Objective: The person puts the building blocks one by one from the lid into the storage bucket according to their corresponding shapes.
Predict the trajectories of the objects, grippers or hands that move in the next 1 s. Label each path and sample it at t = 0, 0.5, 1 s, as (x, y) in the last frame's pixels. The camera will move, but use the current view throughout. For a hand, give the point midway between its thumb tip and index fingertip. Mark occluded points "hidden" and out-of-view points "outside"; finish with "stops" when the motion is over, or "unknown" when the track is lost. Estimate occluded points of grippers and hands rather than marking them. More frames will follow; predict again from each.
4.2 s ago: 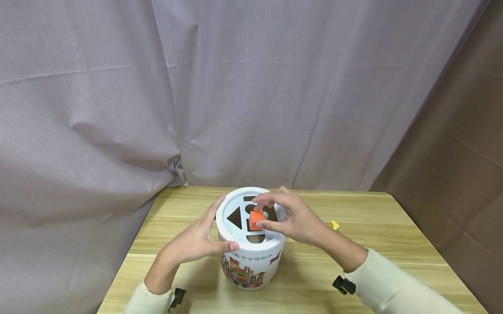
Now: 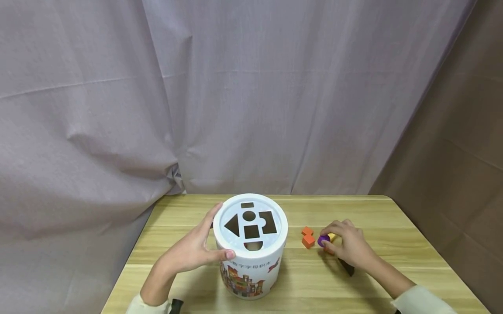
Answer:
purple cylinder block: (324, 241) (324, 234) (317, 227)
right hand: (327, 240) (328, 232) (325, 226)

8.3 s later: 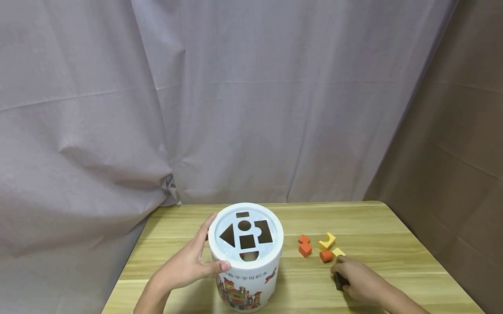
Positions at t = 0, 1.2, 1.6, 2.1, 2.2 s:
dark brown triangular block: (340, 280) (322, 262) (314, 245) (300, 230) (296, 229)
right hand: (345, 281) (327, 257) (321, 241) (310, 225) (307, 223)

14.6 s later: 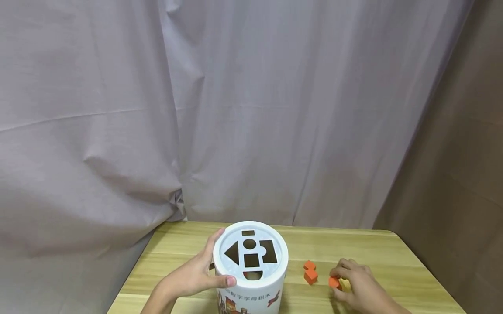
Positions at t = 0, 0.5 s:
orange cylinder block: (334, 283) (317, 260)
right hand: (336, 283) (324, 259)

